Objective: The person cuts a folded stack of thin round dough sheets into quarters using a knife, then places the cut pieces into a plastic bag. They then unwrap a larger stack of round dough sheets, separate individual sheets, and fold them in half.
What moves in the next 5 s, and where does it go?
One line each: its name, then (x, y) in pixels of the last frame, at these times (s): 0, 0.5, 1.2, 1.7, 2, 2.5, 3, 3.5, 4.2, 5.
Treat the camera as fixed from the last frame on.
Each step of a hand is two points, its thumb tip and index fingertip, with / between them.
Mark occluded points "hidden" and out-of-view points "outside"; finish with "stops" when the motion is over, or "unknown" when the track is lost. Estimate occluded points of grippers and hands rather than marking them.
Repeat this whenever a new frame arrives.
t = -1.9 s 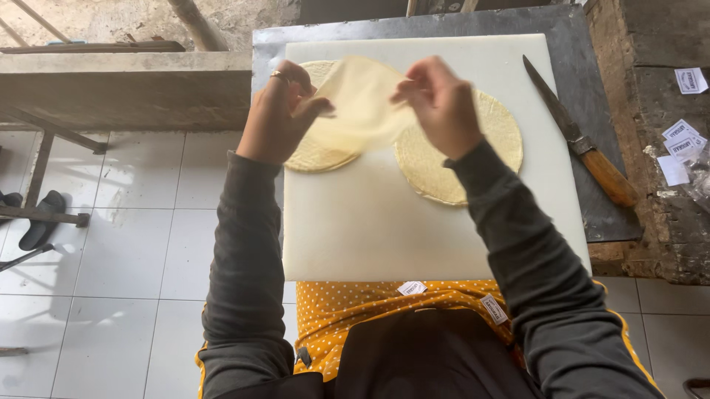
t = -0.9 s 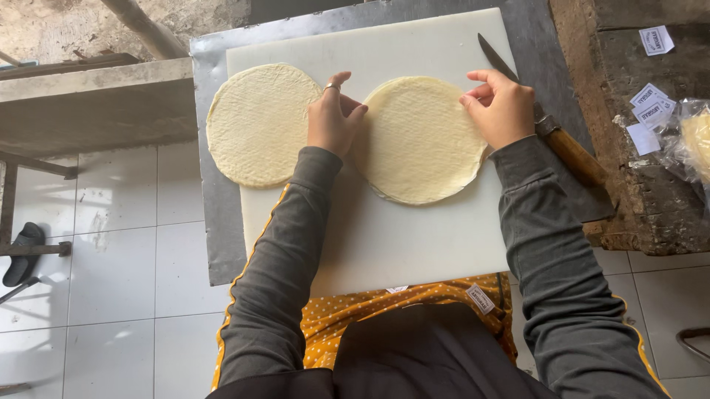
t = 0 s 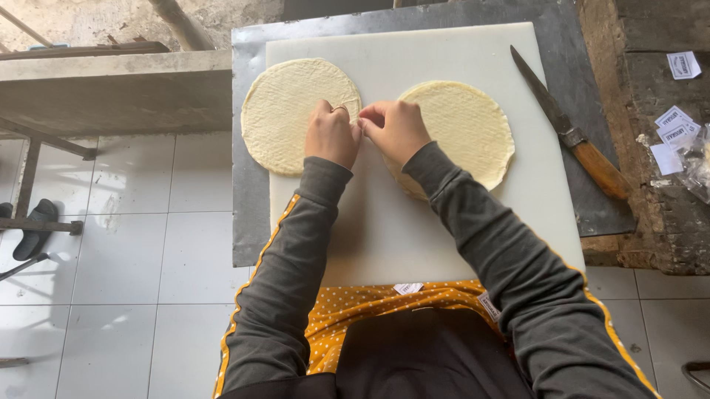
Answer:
thin round dough sheet: (297, 114) (297, 114) (297, 114) (297, 114) (295, 113) (297, 112) (294, 111) (295, 107) (286, 111) (275, 120)
left hand: (357, 123)/(345, 122) (357, 115)/(347, 113) (353, 119)/(342, 118) (357, 118)/(351, 119) (344, 118)/(343, 120) (338, 110)/(333, 114) (339, 111)/(328, 110) (317, 99)/(310, 95) (292, 87)/(283, 89) (253, 111)/(241, 97)
right hand: (363, 121)/(363, 115) (363, 124)/(361, 118) (365, 125)/(358, 124) (365, 123)/(358, 122) (368, 124)/(357, 117) (369, 123)/(362, 120) (367, 133)/(347, 119) (356, 133)/(342, 121) (312, 96)/(305, 84) (315, 88)/(302, 63)

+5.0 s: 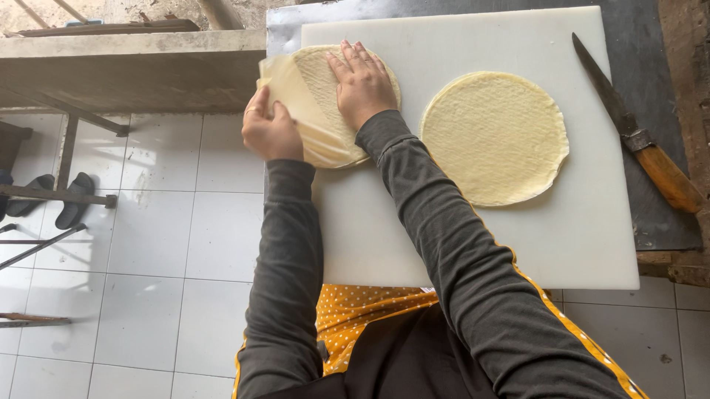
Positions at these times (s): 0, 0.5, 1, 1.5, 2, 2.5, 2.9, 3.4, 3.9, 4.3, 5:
thin round dough sheet: (300, 113) (267, 169) (250, 224) (440, 160) (495, 141) stops
left hand: (276, 102)/(264, 87) (230, 181)/(213, 173) (268, 226)/(252, 198) (385, 142)/(363, 83) (434, 161)/(443, 148) (429, 176)/(432, 172) (387, 125)/(373, 120) (382, 125)/(378, 124) (366, 120)/(361, 119) (384, 123)/(379, 116) (350, 109)/(355, 92)
right hand: (342, 79)/(329, 52) (339, 80)/(328, 56) (322, 181)/(278, 107) (506, 134)/(503, 130) (541, 169)/(536, 162) (546, 185)/(540, 178) (504, 153)/(496, 142) (389, 102)/(392, 101) (389, 105)/(392, 101) (388, 105)/(389, 99) (385, 105)/(385, 104)

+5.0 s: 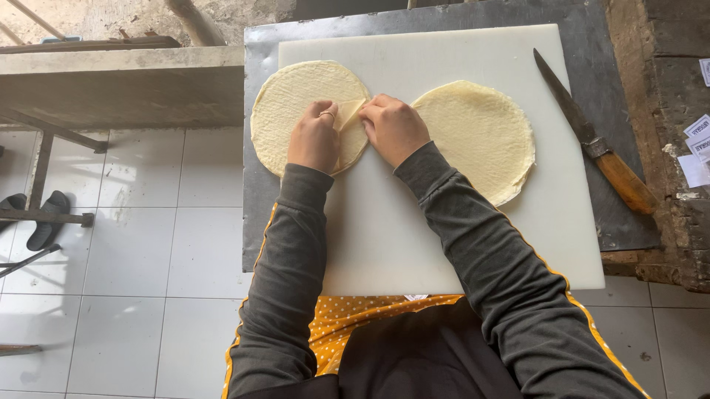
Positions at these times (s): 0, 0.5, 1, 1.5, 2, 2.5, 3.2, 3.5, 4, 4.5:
stack of round dough sheets: (311, 117) (311, 117) (311, 117) (308, 117) (298, 111) (300, 112) (300, 110) (303, 109) (356, 92) (364, 118)
left hand: (330, 121)/(335, 105) (344, 137)/(325, 124) (291, 161)/(276, 174) (323, 159)/(298, 144) (318, 156)/(304, 135) (316, 158)/(299, 141) (320, 150)/(313, 142) (321, 147)/(316, 149) (334, 83)/(319, 53) (349, 112)/(356, 96)
right hand: (364, 117)/(363, 115) (361, 125)/(355, 106) (362, 147)/(344, 146) (353, 162)/(349, 154) (336, 154)/(331, 139) (331, 149)/(331, 141) (329, 146)/(329, 134) (330, 145)/(330, 135) (388, 75)/(379, 77) (368, 109)/(362, 88)

